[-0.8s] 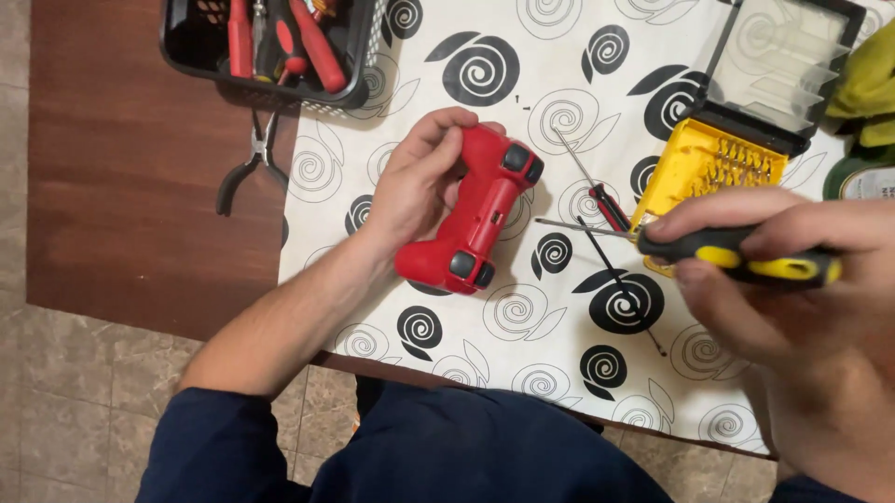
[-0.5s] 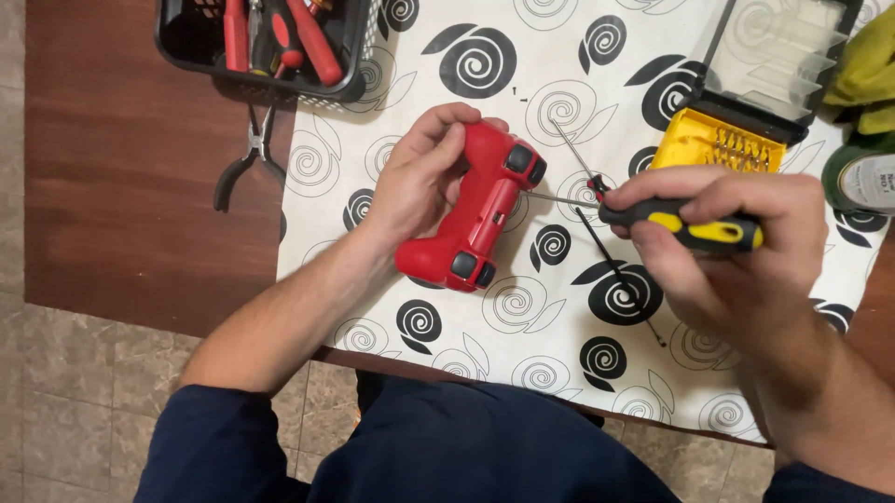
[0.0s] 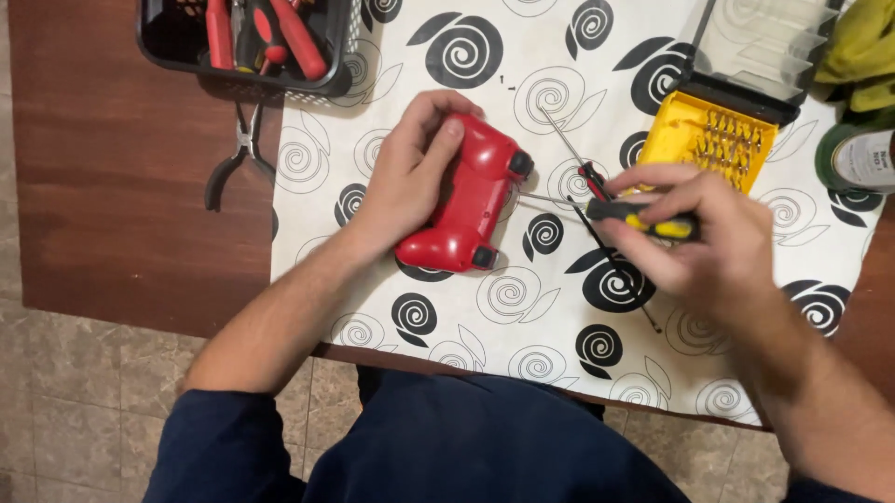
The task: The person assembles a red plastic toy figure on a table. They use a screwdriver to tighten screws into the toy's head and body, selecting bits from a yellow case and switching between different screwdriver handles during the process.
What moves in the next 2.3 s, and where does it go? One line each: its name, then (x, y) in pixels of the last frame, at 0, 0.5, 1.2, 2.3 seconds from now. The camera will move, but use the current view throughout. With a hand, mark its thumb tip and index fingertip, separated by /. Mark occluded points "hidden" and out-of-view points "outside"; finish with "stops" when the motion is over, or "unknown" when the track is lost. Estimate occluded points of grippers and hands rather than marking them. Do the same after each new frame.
red game controller: (468, 196) (487, 191) (475, 190) (474, 179)
black and yellow screwdriver: (622, 214) (600, 225) (560, 212) (611, 219)
left hand: (458, 123)/(470, 111) (520, 229)/(488, 120) (497, 219)/(499, 144) (467, 218)/(502, 145)
right hand: (600, 224)/(651, 219) (583, 241)/(573, 214) (570, 235)/(570, 219) (602, 236)/(588, 206)

